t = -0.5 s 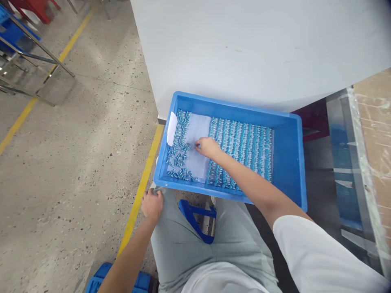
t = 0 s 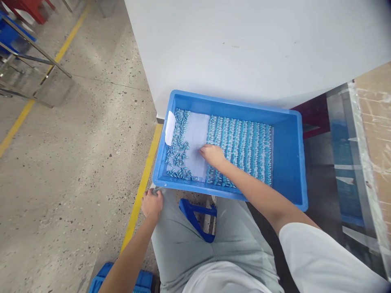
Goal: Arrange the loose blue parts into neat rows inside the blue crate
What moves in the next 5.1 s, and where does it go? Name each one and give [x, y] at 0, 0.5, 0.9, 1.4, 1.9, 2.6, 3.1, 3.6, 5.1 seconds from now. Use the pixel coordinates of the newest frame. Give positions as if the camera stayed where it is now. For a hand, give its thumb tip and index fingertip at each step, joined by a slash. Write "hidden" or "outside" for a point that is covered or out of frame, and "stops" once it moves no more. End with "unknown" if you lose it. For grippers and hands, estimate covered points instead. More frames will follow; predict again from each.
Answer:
small blue part: hidden hidden hidden hidden hidden [189, 144] [201, 150] stops
left hand: [156, 191]/[153, 190] [159, 191]/[154, 187] [191, 174]/[193, 169] [205, 149]/[202, 145] [204, 148]/[203, 143] [189, 143]/[189, 142] [200, 151]/[197, 151] [204, 149]/[200, 150] [202, 153]/[200, 152]
right hand: [199, 156]/[203, 152] [222, 151]/[222, 150] [266, 230]/[258, 225] [274, 256]/[264, 253] [273, 255]/[263, 251] [268, 253]/[260, 249] stops

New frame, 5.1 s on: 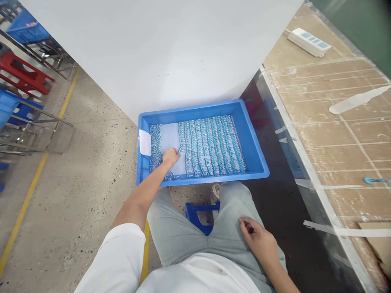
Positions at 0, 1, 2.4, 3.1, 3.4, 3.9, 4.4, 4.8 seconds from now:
small blue part: [179, 152] [182, 150] [184, 144] hidden hidden hidden hidden hidden
small blue part: hidden hidden hidden hidden [168, 156] [173, 158] [177, 156] [181, 155]
left hand: [179, 155]/[178, 155] [181, 150]/[179, 151] [183, 145]/[180, 145] [172, 143]/[172, 143] [164, 155]/[166, 151] [171, 156]/[171, 156] [176, 158]/[177, 156] [181, 157]/[179, 156]

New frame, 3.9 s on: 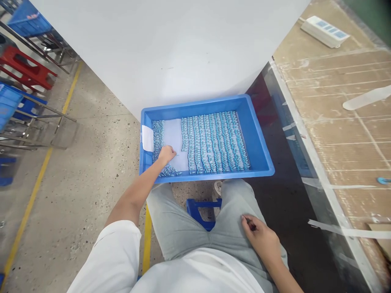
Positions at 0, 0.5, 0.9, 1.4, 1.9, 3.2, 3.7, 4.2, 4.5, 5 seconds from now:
small blue part: [175, 154] [180, 153] [183, 152] [184, 149] [186, 153] hidden hidden hidden hidden hidden
small blue part: hidden hidden hidden hidden hidden [172, 158] [178, 158] [182, 155] stops
left hand: [174, 153]/[173, 153] [179, 155]/[180, 153] [183, 154]/[182, 152] [184, 150]/[182, 152] [186, 153]/[183, 152] [170, 160]/[172, 157] [177, 159]/[178, 155] [181, 157]/[181, 155] [182, 156]/[181, 154] [183, 154]/[182, 154]

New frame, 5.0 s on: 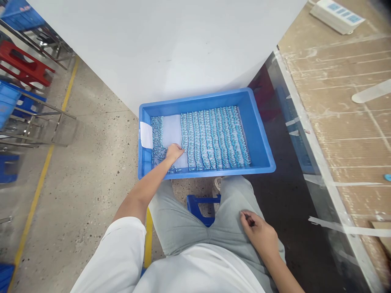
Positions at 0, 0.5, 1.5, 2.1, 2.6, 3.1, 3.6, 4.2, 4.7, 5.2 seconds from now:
small blue part: hidden hidden [176, 164] [182, 153] [183, 155] [184, 155] [184, 155] hidden hidden hidden
small blue part: hidden hidden hidden hidden hidden hidden [179, 169] [182, 156] [184, 153] [184, 153]
left hand: [183, 151]/[181, 150] [184, 151]/[181, 150] [173, 166]/[176, 164] [181, 156]/[180, 154] [182, 158]/[181, 156] [183, 157]/[181, 156] [177, 173]/[179, 169] [181, 161]/[182, 158] [184, 156]/[184, 153] [183, 154]/[184, 155]

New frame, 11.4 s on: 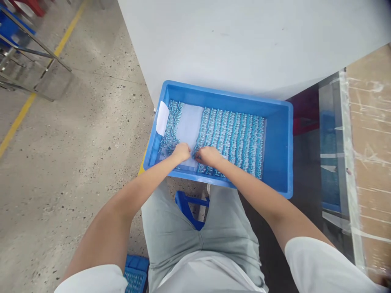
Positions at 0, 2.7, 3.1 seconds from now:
right hand: [196, 160]/[199, 155] [186, 161]/[188, 156] [193, 164]/[193, 159]

